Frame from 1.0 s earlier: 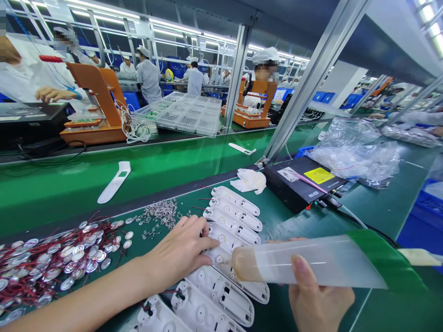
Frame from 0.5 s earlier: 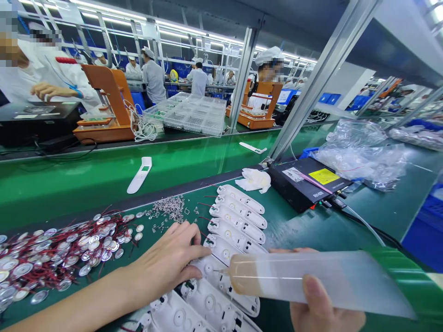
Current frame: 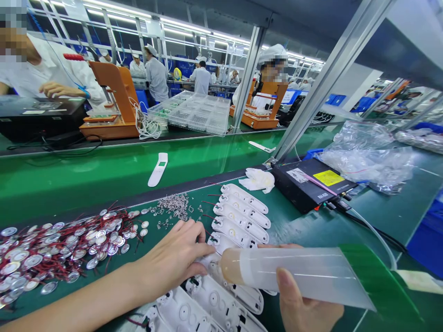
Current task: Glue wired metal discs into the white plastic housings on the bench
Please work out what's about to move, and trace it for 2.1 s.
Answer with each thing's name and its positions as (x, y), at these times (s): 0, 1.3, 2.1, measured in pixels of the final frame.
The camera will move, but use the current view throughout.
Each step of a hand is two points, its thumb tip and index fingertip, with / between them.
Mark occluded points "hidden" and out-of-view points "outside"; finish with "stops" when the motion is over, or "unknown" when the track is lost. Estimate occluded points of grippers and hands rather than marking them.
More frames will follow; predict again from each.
translucent glue bottle with green end: (309, 275) (318, 280) (342, 330)
left hand: (202, 266)/(218, 253) (201, 264)/(216, 253) (194, 295)/(215, 281)
right hand: (276, 261)/(283, 252) (280, 265)/(288, 258) (319, 314)/(315, 292)

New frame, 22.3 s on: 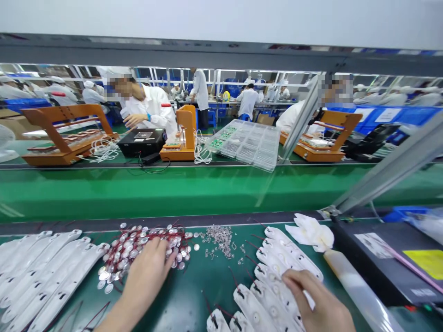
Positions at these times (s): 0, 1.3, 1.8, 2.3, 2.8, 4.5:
metal disc with red wires: hidden (182, 256) (228, 324) (278, 294) hidden hidden
left hand: (172, 253)/(170, 257) (179, 259)/(180, 254) (224, 317)/(228, 322) (161, 267)/(162, 266) (148, 260)/(147, 262) (159, 265)/(159, 269)

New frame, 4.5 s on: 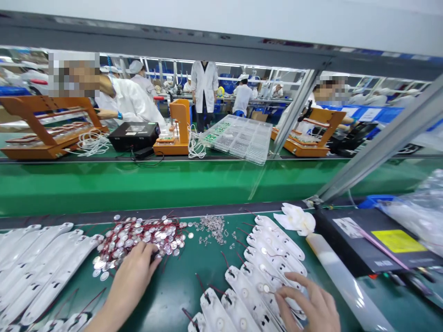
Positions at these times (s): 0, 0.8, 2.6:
metal disc with red wires: hidden (163, 251) (247, 293)
left hand: (156, 252)/(156, 256) (160, 252)/(162, 247) (142, 262)/(149, 261)

